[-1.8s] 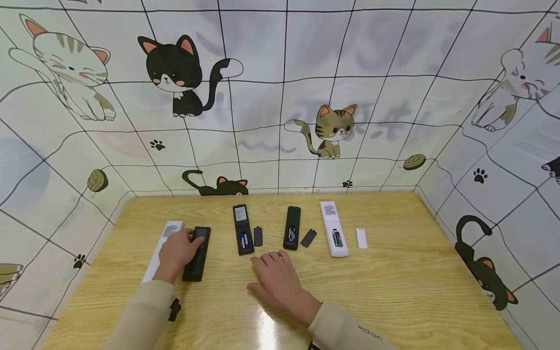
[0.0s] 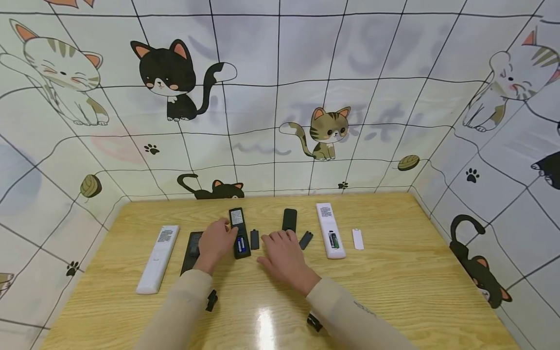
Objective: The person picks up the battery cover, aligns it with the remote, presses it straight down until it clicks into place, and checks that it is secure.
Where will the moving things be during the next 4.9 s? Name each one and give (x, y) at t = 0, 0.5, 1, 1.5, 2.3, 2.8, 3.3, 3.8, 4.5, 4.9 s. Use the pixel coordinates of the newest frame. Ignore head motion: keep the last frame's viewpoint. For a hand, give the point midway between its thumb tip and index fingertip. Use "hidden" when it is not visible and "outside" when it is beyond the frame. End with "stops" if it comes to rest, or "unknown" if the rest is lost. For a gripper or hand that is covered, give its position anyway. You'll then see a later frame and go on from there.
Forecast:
black remote with white label: (240, 232) (241, 233) (241, 234) (242, 234) (241, 233) (240, 233) (241, 234) (236, 234) (239, 230) (253, 231)
black battery cover with tab: (255, 239) (255, 239) (255, 239) (255, 239) (255, 240) (255, 240) (255, 241) (257, 241) (263, 243) (277, 242)
left hand: (236, 225) (238, 225) (240, 223) (241, 223) (241, 222) (240, 222) (242, 225) (238, 224) (240, 217) (254, 217)
right hand: (263, 247) (265, 241) (264, 237) (262, 239) (256, 237) (258, 238) (258, 238) (259, 237) (265, 238) (278, 236)

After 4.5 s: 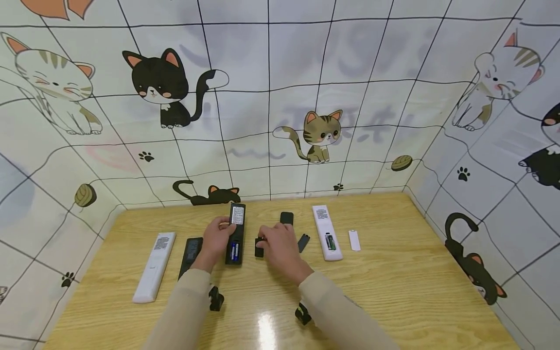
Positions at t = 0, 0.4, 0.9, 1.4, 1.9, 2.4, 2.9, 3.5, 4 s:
black remote with white label: (235, 234) (249, 235) (269, 243) (274, 249) stops
black battery cover with tab: (259, 247) (273, 245) (285, 255) (286, 265) (280, 265) (276, 264) stops
left hand: (236, 222) (250, 222) (269, 229) (274, 234) stops
right hand: (261, 242) (274, 240) (287, 250) (287, 259) (282, 261) stops

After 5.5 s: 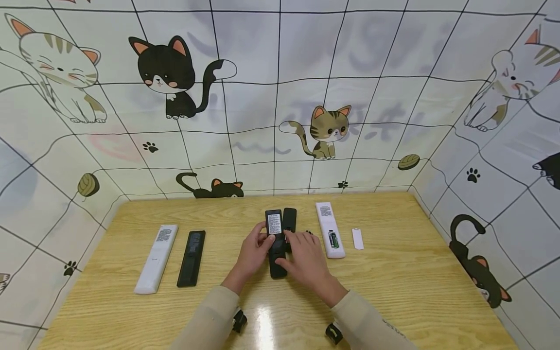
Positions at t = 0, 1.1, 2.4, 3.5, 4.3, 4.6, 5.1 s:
black remote with white label: (277, 244) (276, 244) (276, 243) (243, 246) (221, 250) stops
left hand: (277, 229) (277, 229) (277, 227) (245, 230) (221, 235) (222, 237) (220, 240)
right hand: (284, 246) (284, 252) (284, 252) (258, 253) (262, 257) stops

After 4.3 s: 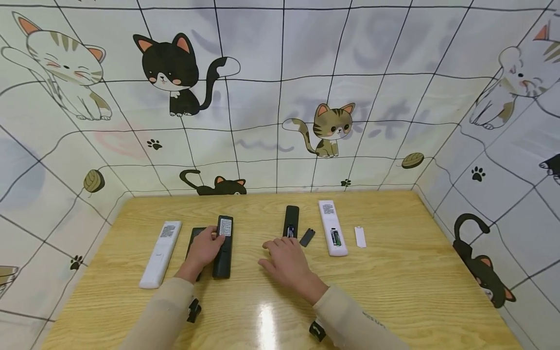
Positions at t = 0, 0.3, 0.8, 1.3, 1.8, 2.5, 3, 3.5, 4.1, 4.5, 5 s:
left hand: (224, 232) (225, 234) (223, 237) (222, 236) (223, 235) (232, 227) (255, 227) (286, 226) (295, 227) stops
right hand: (265, 254) (267, 254) (267, 253) (269, 253) (278, 249) (293, 243) (308, 241) (322, 238) (316, 235) stops

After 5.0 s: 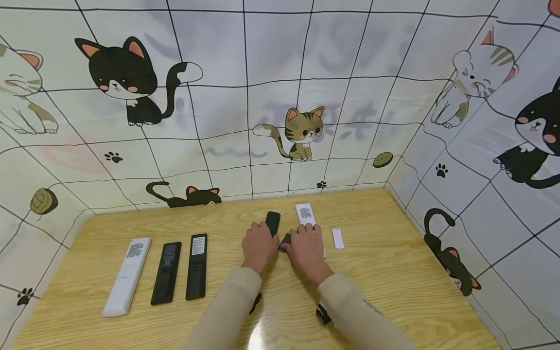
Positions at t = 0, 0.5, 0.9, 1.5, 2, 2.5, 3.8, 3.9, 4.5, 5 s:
rounded black remote: (271, 231) (272, 232) (266, 237) (267, 238) (264, 240) (260, 246) stops
small black battery cover: (285, 243) (285, 243) (285, 246) (284, 248) (285, 251) (280, 262) (259, 264) stops
left hand: (273, 232) (273, 234) (269, 237) (271, 233) (268, 232) (263, 238) stops
right hand: (291, 242) (291, 243) (290, 246) (288, 243) (288, 247) (283, 257) (263, 261) stops

